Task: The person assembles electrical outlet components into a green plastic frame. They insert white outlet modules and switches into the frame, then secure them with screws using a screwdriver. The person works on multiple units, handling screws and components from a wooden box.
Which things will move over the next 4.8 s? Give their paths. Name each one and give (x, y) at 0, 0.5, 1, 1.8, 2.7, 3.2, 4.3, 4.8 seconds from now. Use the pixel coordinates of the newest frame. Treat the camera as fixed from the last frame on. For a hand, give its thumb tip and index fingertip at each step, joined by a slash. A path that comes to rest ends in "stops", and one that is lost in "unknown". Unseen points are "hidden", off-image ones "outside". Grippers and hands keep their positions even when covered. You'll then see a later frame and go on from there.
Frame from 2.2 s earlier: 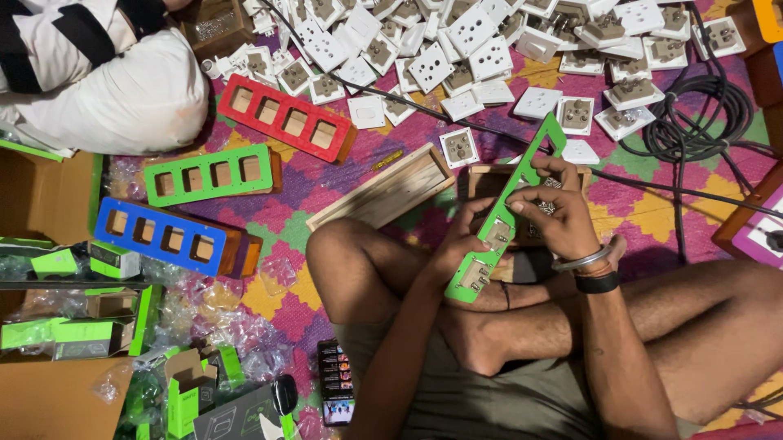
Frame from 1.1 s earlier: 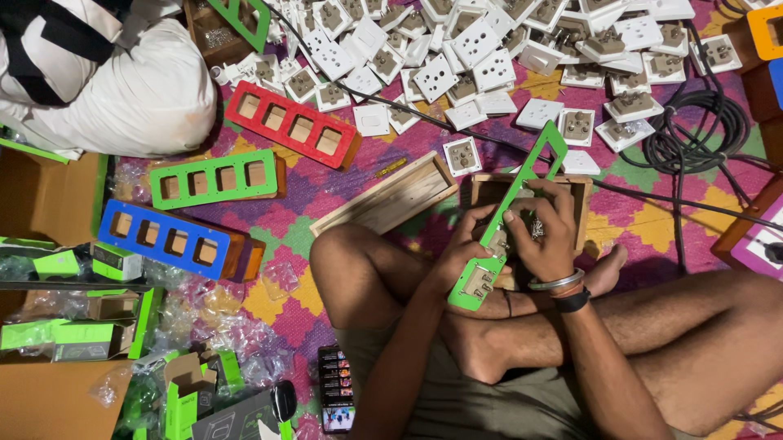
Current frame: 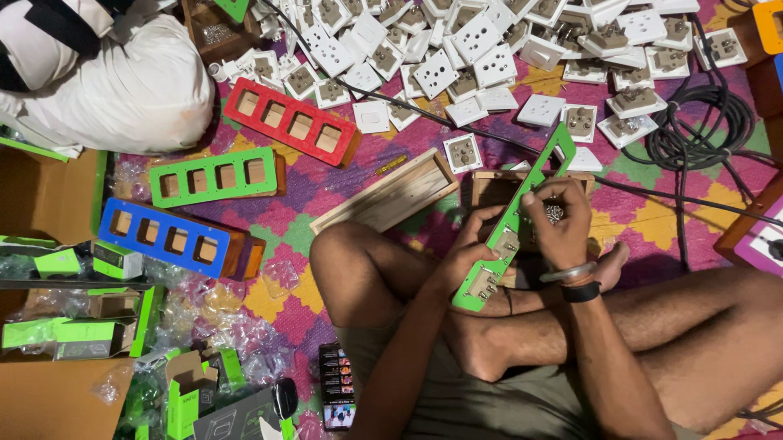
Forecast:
green four-slot frame with white switches: (514, 220) (523, 217) (488, 188) (424, 172) (467, 202) (451, 185) (457, 190) (459, 190)
white socket module with brown back: (579, 122) (579, 122) (579, 122) (586, 110) (531, 185) (504, 155) (515, 162) (520, 165)
left hand: (493, 256)/(501, 211) (504, 264)/(513, 214) (482, 219)/(455, 161) (434, 190)/(400, 148) (471, 218)/(451, 171) (467, 204)/(427, 160) (469, 208)/(440, 161) (471, 209)/(444, 162)
right hand: (521, 203)/(537, 199) (589, 182)/(578, 191) (572, 178)/(548, 188) (573, 119)/(595, 110) (542, 194)/(562, 185) (513, 227)/(517, 216) (550, 220)/(548, 209) (569, 187)/(568, 170)

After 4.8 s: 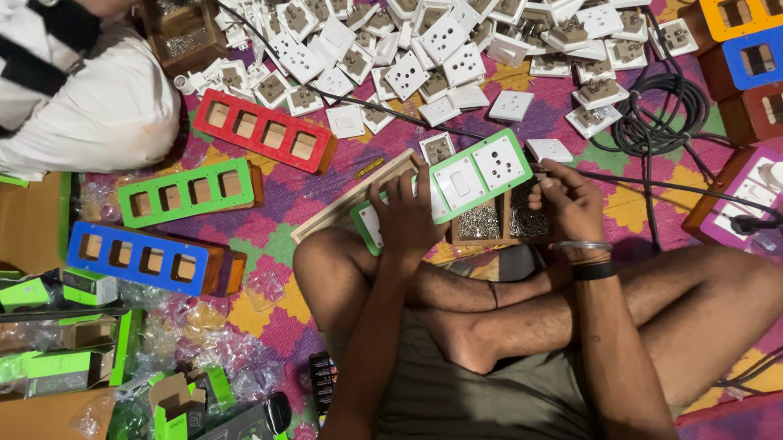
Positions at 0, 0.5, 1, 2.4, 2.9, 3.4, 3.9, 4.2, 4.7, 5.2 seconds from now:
green four-slot frame with white switches: (440, 192) (446, 193) (445, 194) (448, 194) (451, 196) (452, 192) (450, 196) (451, 199) (464, 208) (465, 210)
white socket module with brown back: (498, 163) (505, 168) (505, 168) (504, 164) (509, 169) (505, 160) (506, 167) (508, 173) (531, 195) (532, 201)
left hand: (454, 210)/(423, 165) (457, 217)/(427, 168) (457, 218)/(427, 167) (458, 215)/(427, 169) (456, 224)/(433, 169) (458, 213)/(428, 169) (460, 221)/(429, 174) (458, 225)/(432, 174) (464, 232)/(455, 180) (467, 234)/(459, 183)
right hand: (546, 182)/(544, 166) (543, 184)/(545, 179) (535, 187)/(532, 181) (527, 210)/(537, 209) (517, 199)/(511, 193) (523, 187)/(533, 205) (532, 210)/(536, 204) (527, 213)/(538, 210) (570, 179)/(566, 168) (556, 185)/(552, 185)

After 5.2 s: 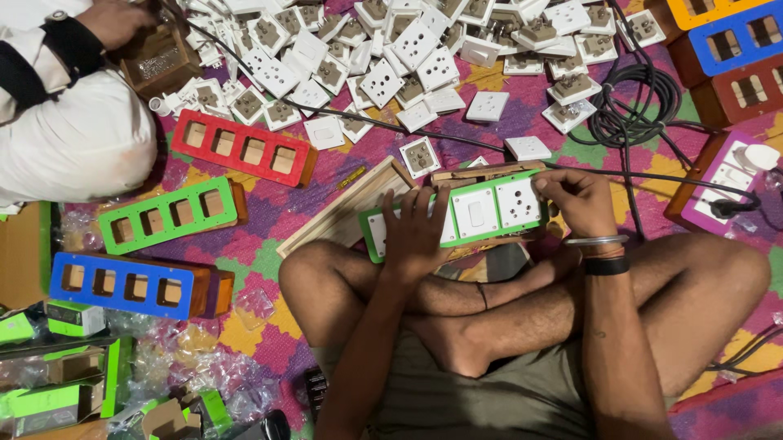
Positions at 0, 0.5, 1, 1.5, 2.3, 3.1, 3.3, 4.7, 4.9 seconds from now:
green four-slot frame with white switches: (453, 214) (452, 210) (433, 200) (432, 202) (448, 222) (450, 212) (457, 223) (410, 278) (412, 276)
white socket module with brown back: (517, 202) (513, 190) (488, 172) (485, 171) (507, 206) (512, 175) (517, 180) (430, 214) (435, 211)
left hand: (456, 238)/(444, 188) (455, 240)/(433, 182) (442, 225)/(413, 175) (441, 225)/(411, 178) (460, 240)/(445, 191) (497, 237)/(527, 184) (500, 222)/(552, 174) (403, 240)/(442, 217) (404, 239)/(448, 224)
right hand: (542, 183)/(538, 184) (549, 168)/(554, 169) (517, 215)/(511, 204) (523, 201)/(525, 202) (506, 192)/(512, 187) (538, 167)/(522, 160) (537, 168)/(519, 165) (459, 203)/(457, 201) (462, 203)/(457, 204)

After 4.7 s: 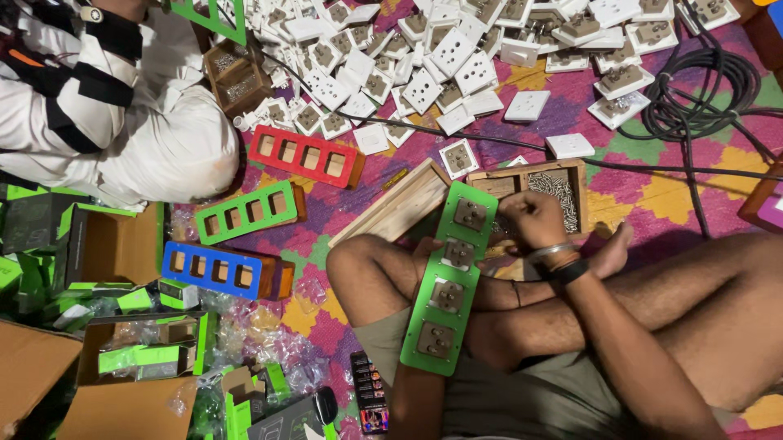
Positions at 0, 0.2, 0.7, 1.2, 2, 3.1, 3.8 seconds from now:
green four-slot frame with white switches: (449, 277) (451, 276) (454, 276) (452, 279) (430, 279) (446, 279) (452, 279)
white socket module with brown back: (470, 215) (474, 213) (477, 213) (473, 214) (440, 211) (463, 216) (473, 218)
right hand: (504, 204)/(502, 202) (507, 204)/(503, 205) (500, 205)/(499, 209) (495, 204)/(497, 205) (498, 237)/(494, 224) (496, 210)/(496, 208) (496, 209)/(496, 214)

